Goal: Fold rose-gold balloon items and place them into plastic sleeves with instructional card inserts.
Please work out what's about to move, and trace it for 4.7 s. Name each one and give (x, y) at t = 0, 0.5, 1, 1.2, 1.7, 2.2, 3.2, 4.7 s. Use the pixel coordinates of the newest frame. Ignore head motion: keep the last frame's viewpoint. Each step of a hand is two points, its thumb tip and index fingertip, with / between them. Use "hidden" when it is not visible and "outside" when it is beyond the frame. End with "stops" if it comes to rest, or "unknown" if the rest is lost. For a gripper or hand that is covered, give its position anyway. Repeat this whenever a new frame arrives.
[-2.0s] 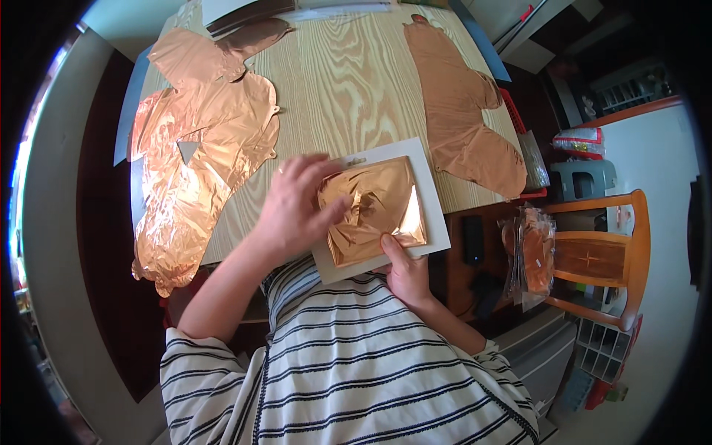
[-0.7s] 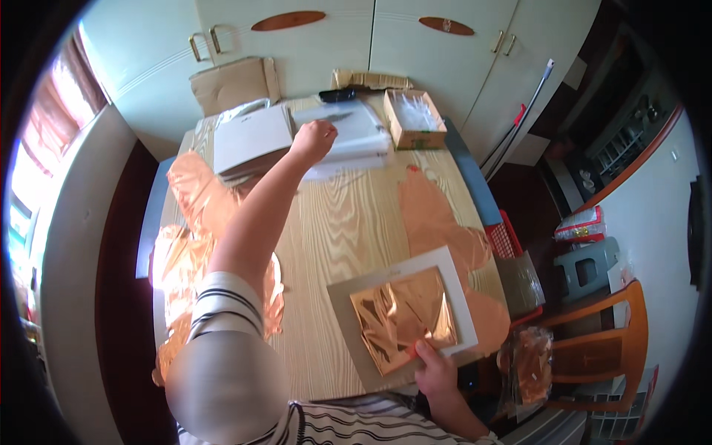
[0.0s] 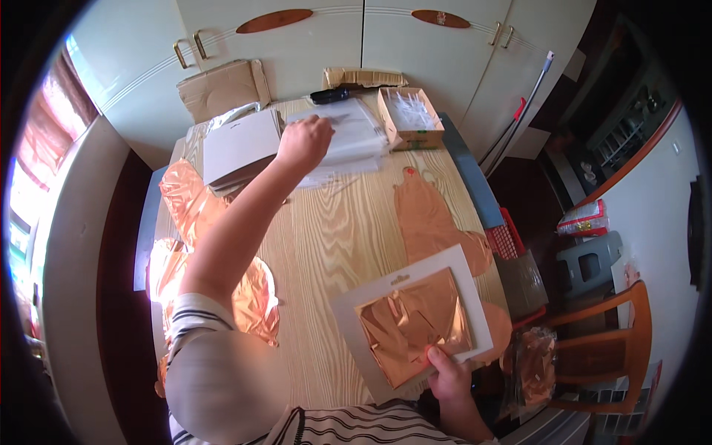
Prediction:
folded rose-gold balloon on white card: (415, 325) (347, 396) (360, 395) (361, 396) (359, 392) (360, 390) (349, 392) (342, 425)
clear plastic sleeve with warning text: (343, 131) (340, 303) (321, 338) (322, 335) (322, 340) (329, 350) (335, 361) (341, 421)
left hand: (331, 135)/(323, 135) (311, 339)/(333, 317) (315, 366)/(315, 363) (318, 365)/(318, 360) (318, 373)/(318, 366) (327, 385)/(328, 383) (305, 386)/(311, 365) outside/(321, 437)
right hand: (429, 350)/(428, 349) (376, 409)/(375, 406) (377, 411)/(377, 410) (377, 413)/(376, 412) (370, 412)/(369, 410) (367, 408)/(363, 405) (364, 408)/(359, 408) (420, 412)/(398, 397)

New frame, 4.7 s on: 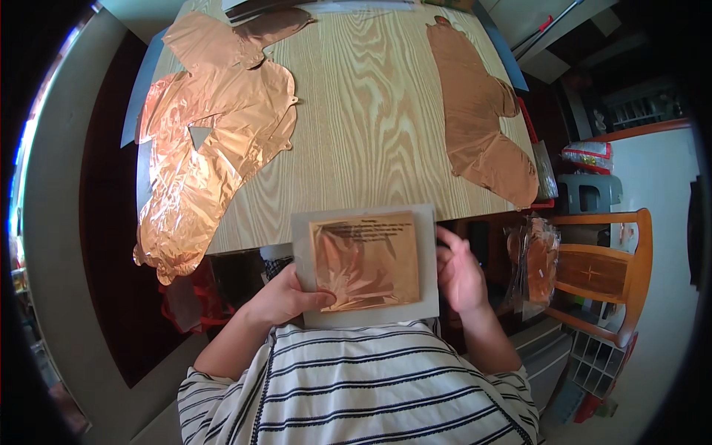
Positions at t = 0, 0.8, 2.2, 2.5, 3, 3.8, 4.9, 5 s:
folded rose-gold balloon on white card: (365, 264) (364, 264) (379, 206) (379, 210) (371, 208) (371, 214) (372, 201) (372, 201)
clear plastic sleeve with warning text: (365, 258) (364, 258) (379, 201) (377, 205) (371, 204) (371, 208) (372, 198) (372, 197)
left hand: (332, 303)/(338, 284) (325, 313)/(284, 234) (393, 190)/(379, 137) (391, 193)/(377, 140) (341, 185)/(327, 147) (359, 148)/(353, 149) (348, 202)/(351, 167) (347, 245)/(351, 201)
right hand: (458, 248)/(429, 233) (416, 277)/(432, 237) (418, 252)/(431, 222) (400, 255)/(389, 244) (398, 256)/(389, 246) (403, 262)/(396, 248) (402, 246)/(392, 242) (402, 245)/(392, 241)

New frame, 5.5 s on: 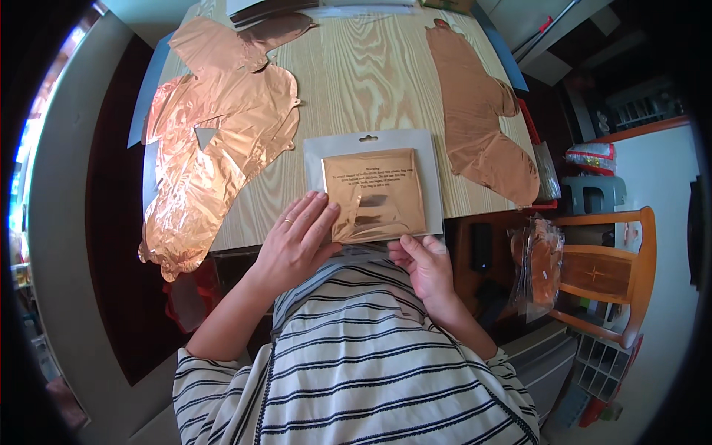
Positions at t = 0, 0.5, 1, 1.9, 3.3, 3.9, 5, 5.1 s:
folded rose-gold balloon on white card: (373, 194) (370, 190) (368, 185) (358, 153) (363, 155) (360, 156) (364, 162) (365, 160)
clear plastic sleeve with warning text: (373, 190) (369, 187) (368, 182) (360, 155) (362, 154) (359, 155) (362, 161) (362, 160)
left hand: (335, 249)/(337, 205) (344, 241)/(355, 204) (378, 252)/(385, 188) (378, 211)/(393, 172) (374, 201)/(373, 190) (371, 204)/(369, 194) (369, 212)/(372, 196) (369, 211)/(372, 196)
right hand: (406, 236)/(398, 236) (403, 232)/(394, 235) (403, 229)/(393, 229) (423, 96)/(422, 101) (419, 200)/(427, 196) (418, 199)/(415, 181) (435, 229)/(441, 220) (433, 226)/(439, 217)

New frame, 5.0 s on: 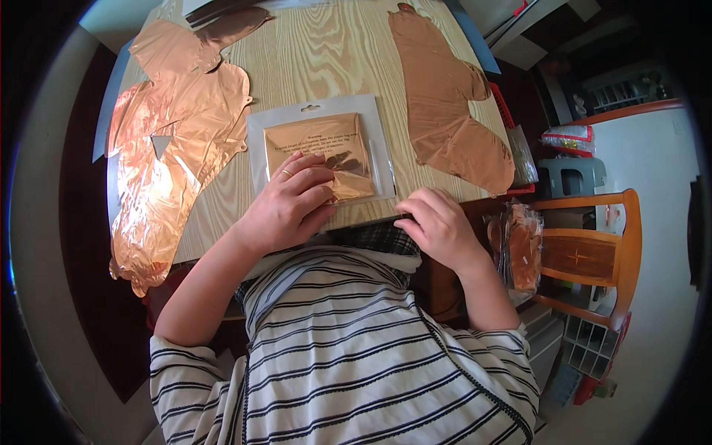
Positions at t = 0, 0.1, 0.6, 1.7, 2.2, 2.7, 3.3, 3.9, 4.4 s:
folded rose-gold balloon on white card: (319, 157) (320, 155) (317, 156) (314, 160) (312, 159) (312, 164) (312, 165) (322, 172) (324, 173)
clear plastic sleeve with warning text: (319, 156) (320, 155) (320, 156) (314, 160) (312, 159) (312, 163) (312, 164) (321, 171) (324, 172)
thin adhesive backing strip: hidden hidden hidden (362, 232) (361, 200) (199, 288) hidden hidden hidden
left hand: (329, 209)/(330, 193) (329, 208)/(330, 192) (330, 209)/(328, 197) (331, 224)/(341, 192) (333, 225)/(340, 212) (190, 296)/(193, 294) (204, 299)/(202, 295) (211, 311)/(200, 297) (225, 287)/(203, 302)
right hand: (401, 223)/(407, 213) (400, 219)/(405, 210) (403, 216)/(408, 207) (374, 248)/(380, 241) (372, 207)/(376, 201) (383, 209)/(381, 205) (384, 213)/(379, 205) (394, 239)/(382, 202) (386, 227)/(376, 203)

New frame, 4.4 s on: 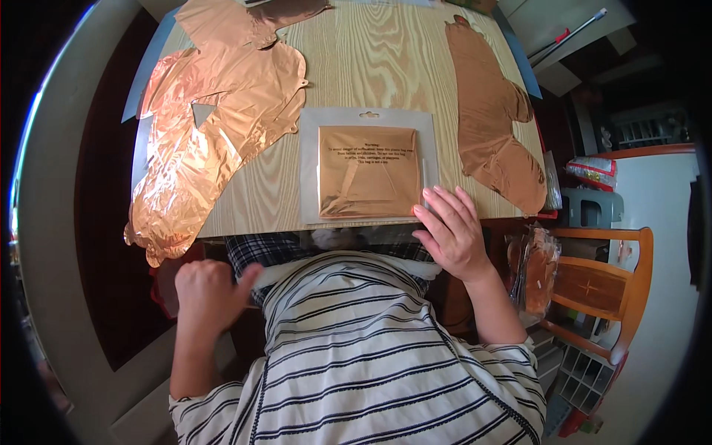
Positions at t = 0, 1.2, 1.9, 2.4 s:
folded rose-gold balloon on white card: (368, 170) (363, 185) (355, 201) (344, 204)
clear plastic sleeve with warning text: (368, 169) (363, 180) (355, 196) (345, 200)
thin translucent straw: (425, 181) (425, 199) hidden hidden
left hand: (245, 272)/(220, 284) (308, 229)/(294, 230) (339, 255)/(347, 210) (344, 204)/(329, 143)
right hand: (421, 232)/(418, 207) (421, 218)/(439, 210) (412, 242)/(436, 212) (399, 258)/(415, 208)

